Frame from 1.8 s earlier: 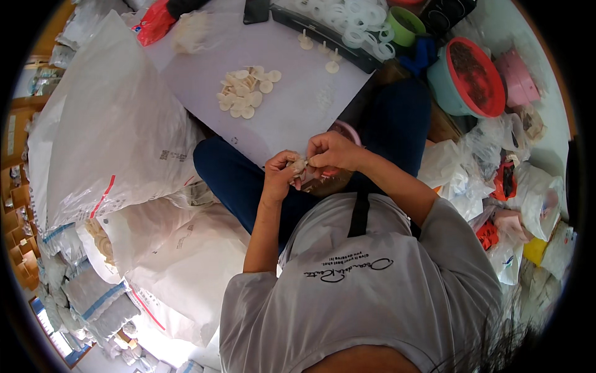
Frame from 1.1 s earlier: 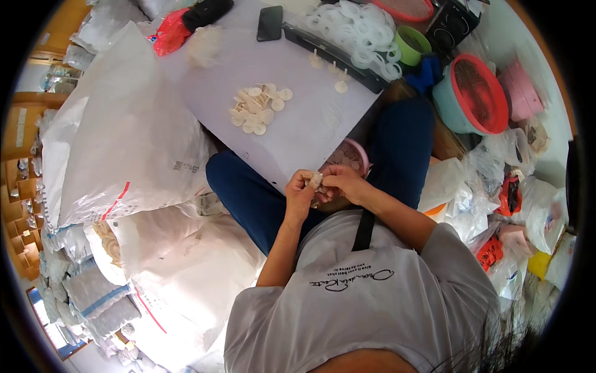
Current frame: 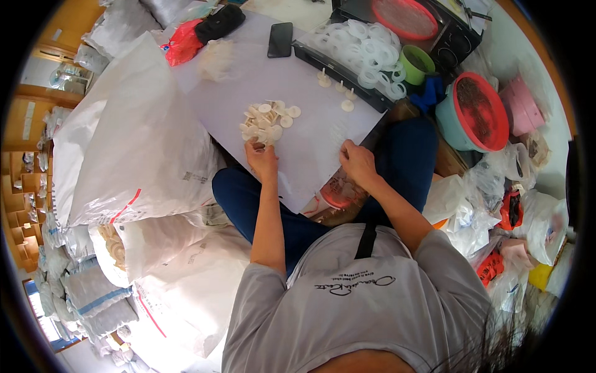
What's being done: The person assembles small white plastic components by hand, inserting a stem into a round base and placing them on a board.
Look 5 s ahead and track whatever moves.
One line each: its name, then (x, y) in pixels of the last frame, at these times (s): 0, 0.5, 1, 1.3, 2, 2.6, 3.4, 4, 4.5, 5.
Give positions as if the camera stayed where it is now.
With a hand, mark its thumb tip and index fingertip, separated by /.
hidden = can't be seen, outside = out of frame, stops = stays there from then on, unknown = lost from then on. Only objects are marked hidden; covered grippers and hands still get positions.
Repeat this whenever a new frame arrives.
pile of white stemmed discs: (267, 122) (267, 122) (267, 122) (267, 122) (267, 122) (267, 122) (267, 122) (269, 138) (278, 141) (278, 141)
white plastic disc with stem: (258, 145) (280, 159) (315, 187) (315, 190) (319, 200) (342, 197) hidden hidden hidden hidden
left hand: (269, 142)/(259, 137) (279, 161)/(277, 155) (314, 187)/(314, 182) (317, 190)/(317, 187) (320, 198)/(320, 194) (339, 198)/(337, 196) (321, 178)/(312, 166) (262, 132)/(258, 123) (268, 156)/(258, 148) (287, 170)/(281, 169)
right hand: (343, 154)/(346, 151) (341, 161)/(344, 158) (323, 186)/(325, 183) (324, 189)/(327, 188) (326, 202)/(325, 201) (352, 178)/(353, 179) (311, 117)/(312, 110) (267, 125)/(262, 116) (295, 119)/(294, 114) (342, 158)/(346, 156)

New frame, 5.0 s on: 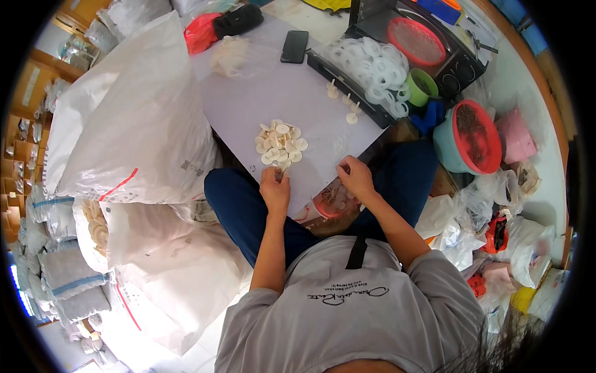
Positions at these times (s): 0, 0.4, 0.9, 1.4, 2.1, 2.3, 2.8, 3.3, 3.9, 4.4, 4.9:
white plastic disc with stem: (280, 171) (295, 185) (308, 191) (314, 199) (314, 206) (314, 208) (317, 207) (329, 211) hidden hidden hidden
white plastic disc with stem: hidden hidden hidden hidden hidden hidden hidden hidden (282, 169) (304, 187) (311, 194)
left hand: (285, 174)/(279, 172) (287, 186)/(287, 184) (307, 191)/(305, 186) (314, 199)/(314, 197) (316, 205)/(315, 202) (317, 207)/(317, 205) (319, 206)/(319, 205) (326, 209)/(324, 204) (285, 169)/(280, 165) (303, 185)/(305, 178) (312, 195)/(312, 191)
right hand: (340, 168)/(344, 167) (337, 168)/(340, 166) (325, 185)/(327, 182) (322, 199)/(322, 198) (324, 205)/(325, 204) (324, 209)/(324, 207) (322, 210)/(321, 209) (337, 169)/(340, 166) (336, 168)/(339, 166) (334, 172)/(337, 170) (319, 192)/(321, 190)

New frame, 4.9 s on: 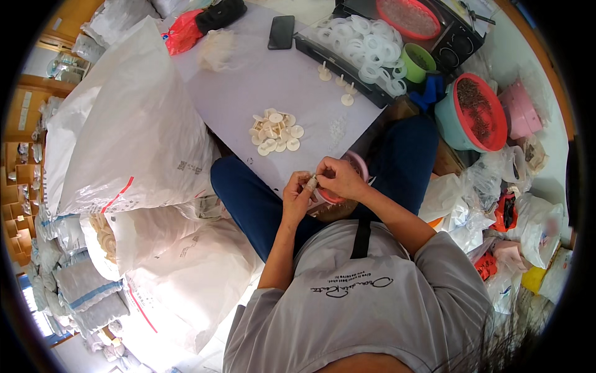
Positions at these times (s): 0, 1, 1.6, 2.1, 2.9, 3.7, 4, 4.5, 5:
white plastic disc with stem: (312, 181) (314, 195) (318, 197) (318, 195) (317, 192) (316, 200) (315, 205) (323, 193) hidden
left hand: (313, 182)/(312, 178) (316, 195)/(315, 194) (318, 197)/(319, 191) (318, 194)/(322, 188) (317, 194)/(319, 187) (315, 199)/(318, 197) (314, 201)/(316, 198) (319, 194)/(318, 191) (306, 163)/(296, 155)
right hand: (319, 179)/(321, 176) (323, 194)/(321, 195) (327, 191)/(323, 193) (326, 190)/(324, 193) (325, 191)/(327, 189) (324, 200)/(325, 199) (323, 205)/(323, 204) (337, 164)/(339, 163) (339, 149)/(343, 147)

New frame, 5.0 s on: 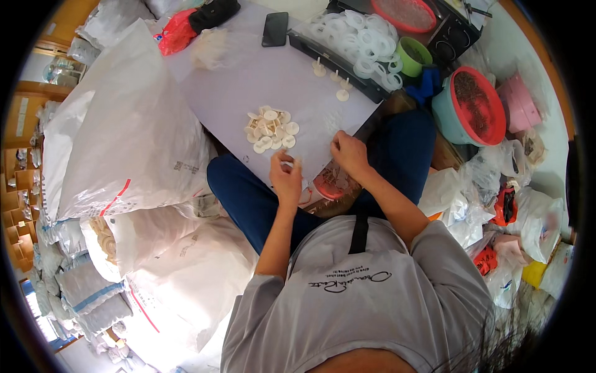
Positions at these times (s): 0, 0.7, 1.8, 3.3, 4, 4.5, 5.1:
clear plastic bag of cream parts: (210, 49) (210, 49) (210, 49) (210, 49) (208, 49) (255, 54) (525, 102)
white plastic disc with stem: (289, 141) (290, 140) (306, 173) (313, 182) (319, 179) stops
left hand: (301, 160)/(291, 152) (295, 142)/(288, 134) (305, 173)/(306, 168) (313, 180)/(313, 181) (323, 183)/(323, 175) (318, 182)/(318, 174) (317, 182)/(321, 176)
right hand: (335, 144)/(338, 143) (333, 152)/(337, 149) (316, 171)/(318, 168) (324, 169)/(325, 169) (215, 64)/(224, 37) (261, 33)/(253, 27) (541, 92)/(541, 86)

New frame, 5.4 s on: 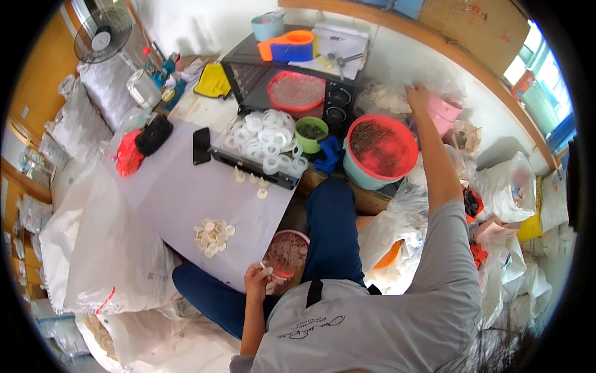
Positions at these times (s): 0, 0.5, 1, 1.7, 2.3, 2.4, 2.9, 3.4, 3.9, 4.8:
clear plastic bag of cream parts: (389, 97) (377, 112) stops
white plastic disc with stem: hidden hidden (224, 244) (231, 250) (252, 266) (252, 267) (255, 272) (253, 274) (257, 268) (257, 275)
left hand: (268, 268)/(265, 263) (277, 270)/(273, 264) (246, 264)/(241, 259) (233, 251)/(230, 249) (253, 267)/(252, 262) (254, 267)/(253, 263) (256, 272)/(257, 271) (253, 271)/(253, 268) (257, 269)/(256, 265) (259, 274)/(258, 271)
right hand: (410, 87)/(412, 86) (305, 182)/(303, 180) (268, 238)/(271, 236) (268, 242)/(270, 239) (258, 262)/(259, 261) (258, 264)/(260, 262) (262, 272)/(262, 271) (264, 280)/(265, 280) (266, 265)/(267, 265) (265, 273)/(266, 271)

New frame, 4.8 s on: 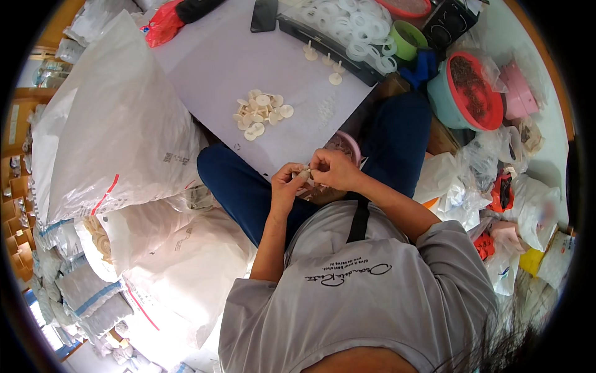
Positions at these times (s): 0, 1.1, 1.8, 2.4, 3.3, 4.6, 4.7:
white plastic disc with stem: (304, 173) (302, 179) (305, 180) (318, 175) (324, 179) hidden hidden
white plastic disc with stem: hidden hidden hidden hidden (278, 134) (311, 171) (305, 165)
left hand: (306, 173)/(306, 169) (302, 177)/(307, 178) (305, 177)/(308, 177) (317, 175)/(317, 172) (327, 180)/(324, 177) (298, 165)/(308, 167) (295, 165)/(301, 166)
right hand: (314, 174)/(316, 172) (314, 180)/(314, 180) (315, 180)/(314, 180) (323, 150)/(325, 150) (288, 137)/(285, 134) (320, 172)/(316, 169) (323, 162)/(320, 160)

